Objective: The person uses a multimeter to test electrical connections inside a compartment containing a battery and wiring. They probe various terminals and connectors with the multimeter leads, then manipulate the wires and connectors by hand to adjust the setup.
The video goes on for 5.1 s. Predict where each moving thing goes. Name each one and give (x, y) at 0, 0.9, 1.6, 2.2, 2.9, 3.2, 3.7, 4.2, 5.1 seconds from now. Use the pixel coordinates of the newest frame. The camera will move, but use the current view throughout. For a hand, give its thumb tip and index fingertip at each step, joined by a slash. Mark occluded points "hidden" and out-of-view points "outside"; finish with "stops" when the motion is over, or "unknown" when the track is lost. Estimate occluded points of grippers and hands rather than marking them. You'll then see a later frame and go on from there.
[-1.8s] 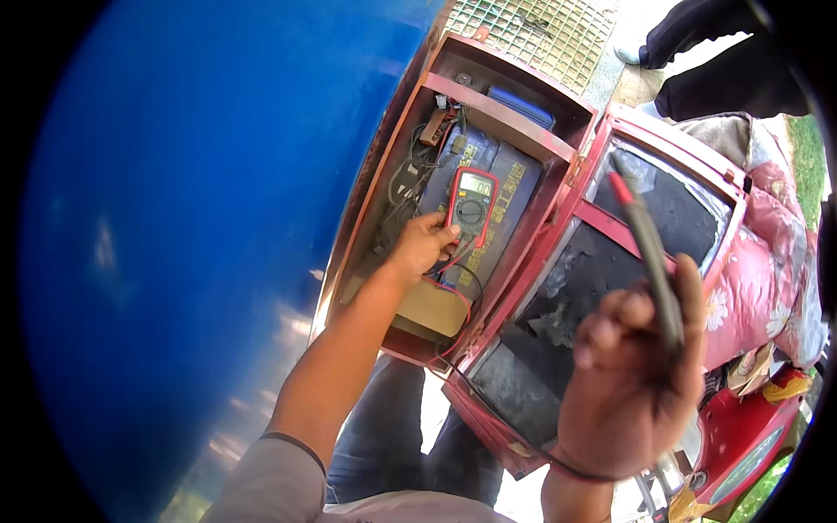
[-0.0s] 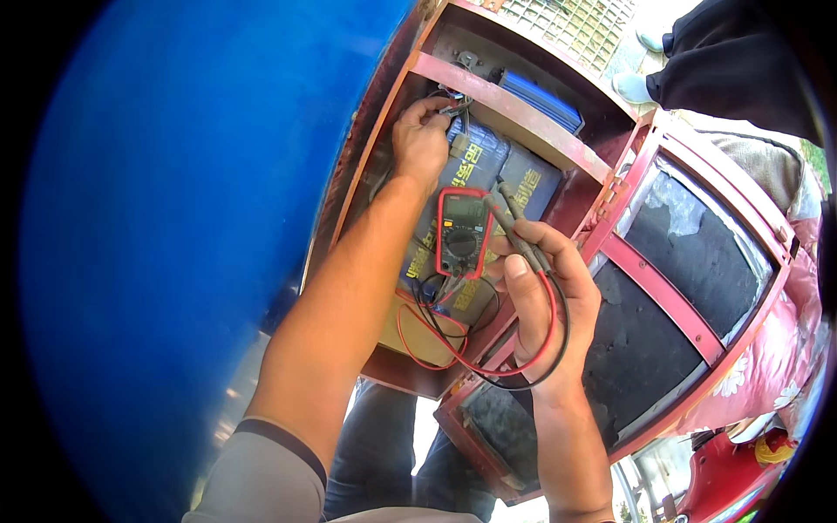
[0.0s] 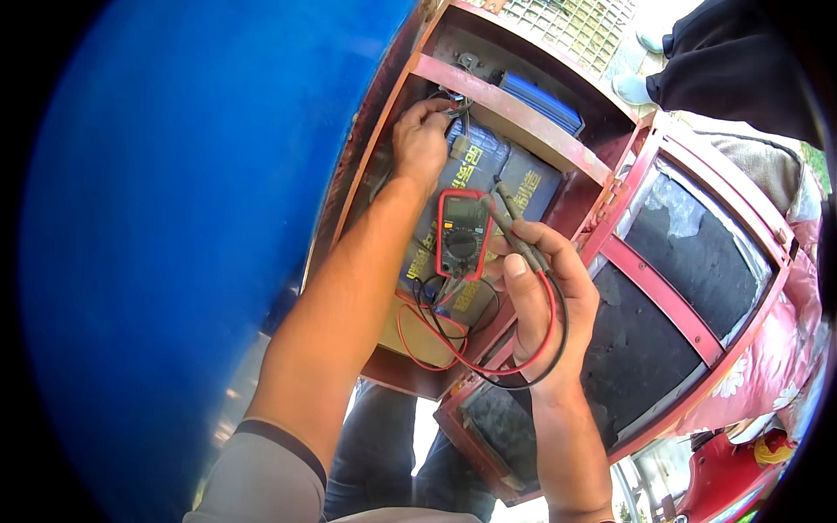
gray multimeter test probes: (515, 230) (488, 167) (457, 151) (459, 139) (474, 142) (449, 131) (473, 137) (477, 135) (511, 138)
white wire connector: (450, 111) (435, 103) (431, 106) (428, 104) (477, 94) (464, 92) (444, 90) (440, 92) (440, 81)
left hand: (448, 112)/(449, 103) (465, 124)/(449, 102) (463, 127)/(448, 102) (459, 125)/(447, 104) (456, 129)/(447, 105) (451, 132)/(441, 108) (456, 128)/(446, 103) (455, 130)/(447, 107) (460, 121)/(452, 106)
right hand: (511, 260)/(516, 226) (495, 193)/(493, 164) (456, 204)/(448, 165) (465, 208)/(451, 156) (467, 167)/(470, 134) (456, 181)/(451, 130) (487, 161)/(485, 134) (480, 167)/(481, 132) (525, 167)/(528, 145)

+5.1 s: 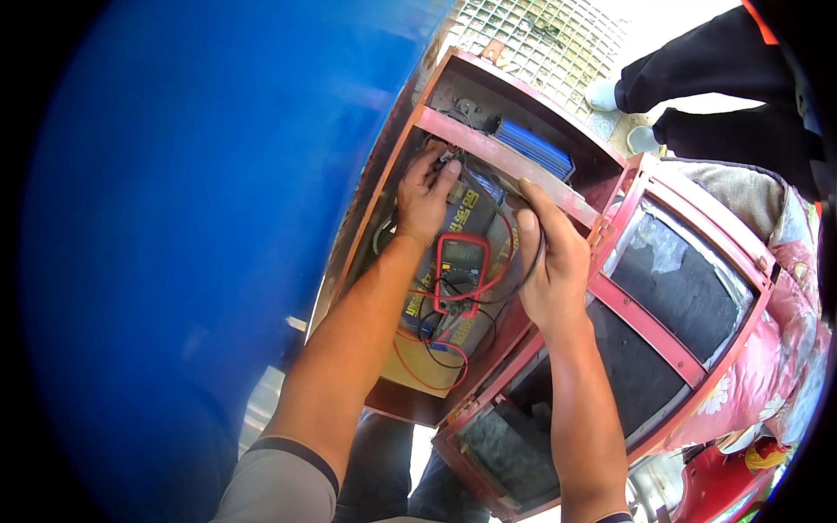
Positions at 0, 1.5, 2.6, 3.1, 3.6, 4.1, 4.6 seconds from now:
gray multimeter test probes: (504, 190) (474, 170) (476, 170) (474, 171) (465, 171) (464, 172) (484, 195)
right hand: (517, 217)/(520, 195) (497, 179)/(494, 165) (497, 176)/(494, 164) (494, 179)/(491, 164) (485, 182)/(478, 166) (484, 183)/(477, 168) (505, 209)/(508, 191)

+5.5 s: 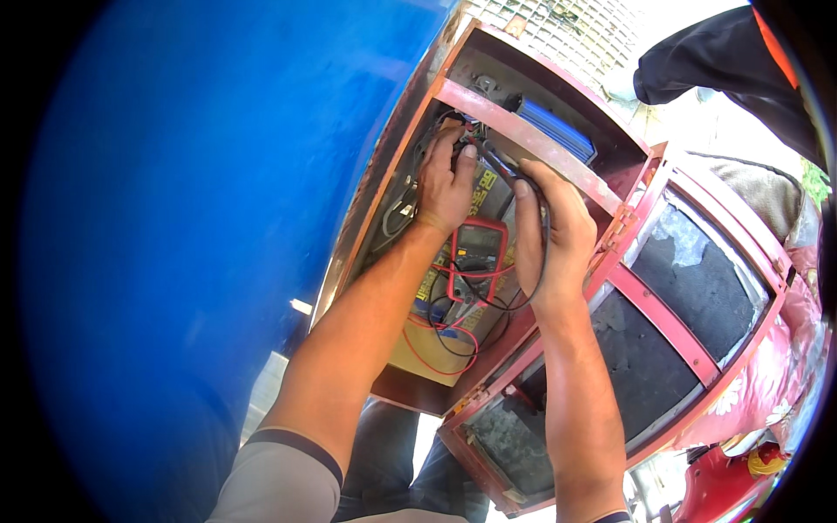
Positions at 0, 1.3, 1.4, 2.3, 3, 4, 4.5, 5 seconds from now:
gray multimeter test probes: (504, 169) (484, 149) (484, 149) (483, 148) (494, 154) (483, 150) (512, 192) (500, 193)
right hand: (523, 188)/(525, 168) (500, 159)/(498, 145) (500, 159)/(499, 145) (499, 161)/(493, 145) (506, 163)/(502, 145) (501, 165)/(492, 147) (553, 206)/(546, 206) (517, 217)/(521, 231)

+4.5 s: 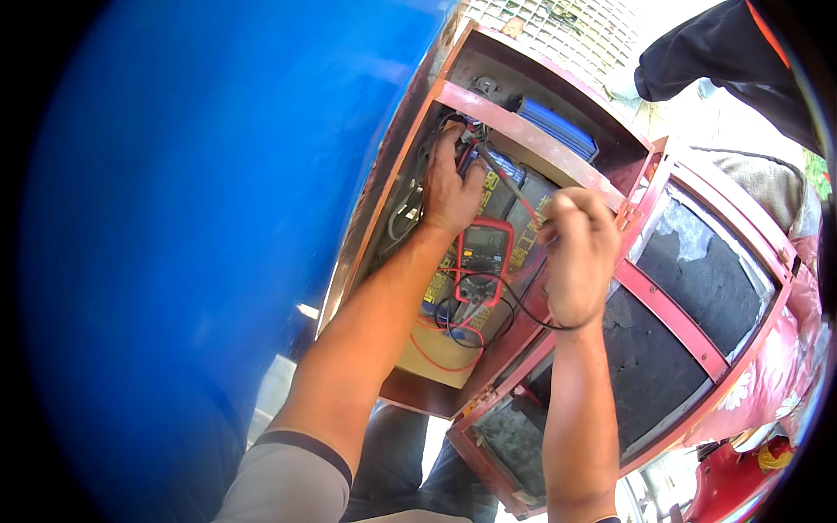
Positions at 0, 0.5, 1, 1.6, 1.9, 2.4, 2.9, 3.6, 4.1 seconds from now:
gray multimeter test probes: (515, 191) (503, 193) (507, 205) (501, 219) (501, 217) (552, 210) (551, 204) stops
white wire connector: (467, 136) (463, 137) (455, 124) (452, 123) (450, 128) (445, 137) stops
left hand: (477, 161)/(459, 128) (463, 146)/(457, 126) (445, 113)/(450, 117) (456, 119)/(456, 119) (460, 128)/(455, 126) (502, 196)/(500, 177) (433, 175)/(428, 168) (425, 162)/(428, 162) (486, 203)/(485, 195)
right hand: (556, 204)/(550, 204) (520, 216)/(525, 230) (523, 231)/(526, 243) (514, 259)/(524, 258) (523, 259)/(533, 261) (563, 255)/(560, 256) stops

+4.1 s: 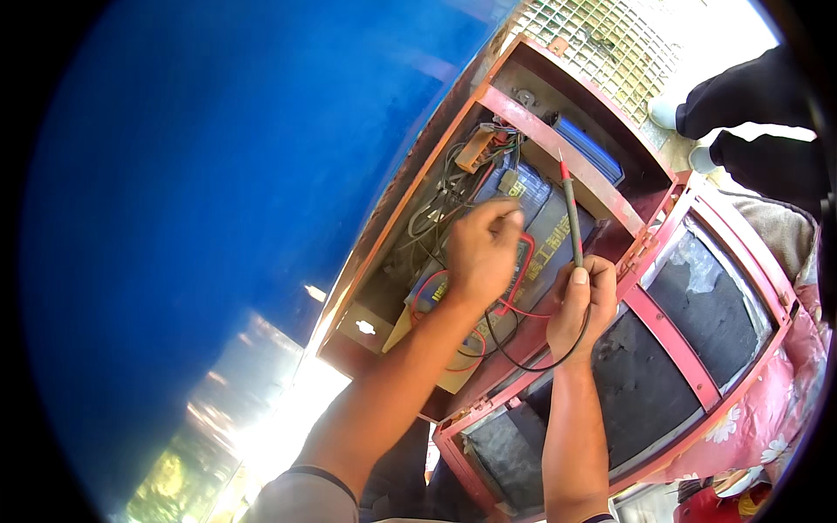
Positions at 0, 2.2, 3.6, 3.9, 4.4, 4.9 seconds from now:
gray multimeter test probes: (573, 216) (564, 220) (553, 219) (550, 214) (486, 199) (485, 191)
orange wiring junction box: (476, 149) (474, 163) (495, 180) (509, 181) stops
left hand: (510, 212)/(509, 203) (471, 189)/(470, 176) (483, 219)/(481, 185) (496, 240)/(497, 198) (524, 248)/(505, 197) (452, 245)/(445, 213)
right hand: (580, 267)/(573, 272) (574, 267)/(570, 272) (562, 265)/(565, 269) (559, 260)/(566, 249) (525, 214)/(517, 175) (531, 196)/(513, 180)

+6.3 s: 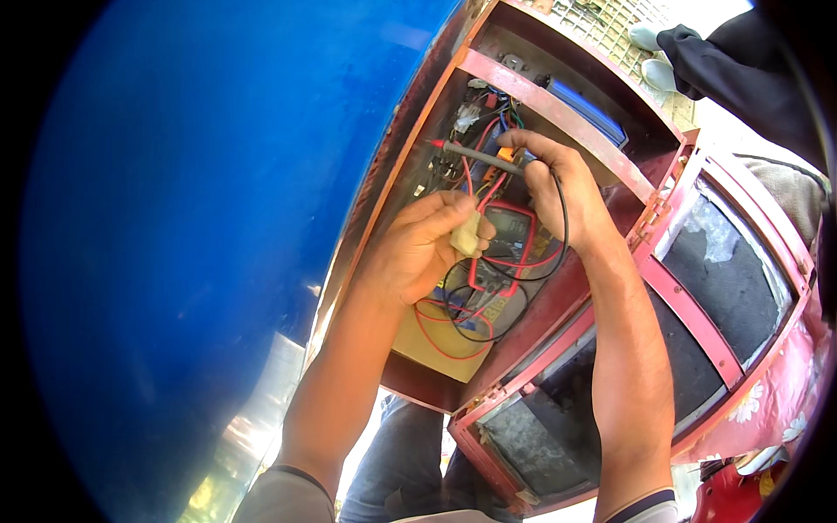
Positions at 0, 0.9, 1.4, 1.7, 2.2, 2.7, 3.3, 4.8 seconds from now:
gray multimeter test probes: (481, 158) (551, 209) (558, 247) (563, 243) stops
beige inline fuse holder: (466, 233) (502, 247) (502, 244) (515, 249) (512, 246) (510, 243) (515, 243) (520, 237)
left hand: (455, 197)/(479, 208) (488, 220)/(499, 215) (487, 219)/(499, 214) (499, 219)/(509, 221) (488, 215)/(501, 216) (488, 220)/(504, 219) (494, 205)/(507, 208) (508, 207)/(512, 205)
right hand: (530, 168)/(509, 150) (538, 313)/(541, 256) (499, 247)/(504, 272) (510, 250)/(512, 274) (526, 256)/(491, 255) (518, 249)/(495, 257) (518, 262)/(490, 251) (520, 250)/(507, 258)

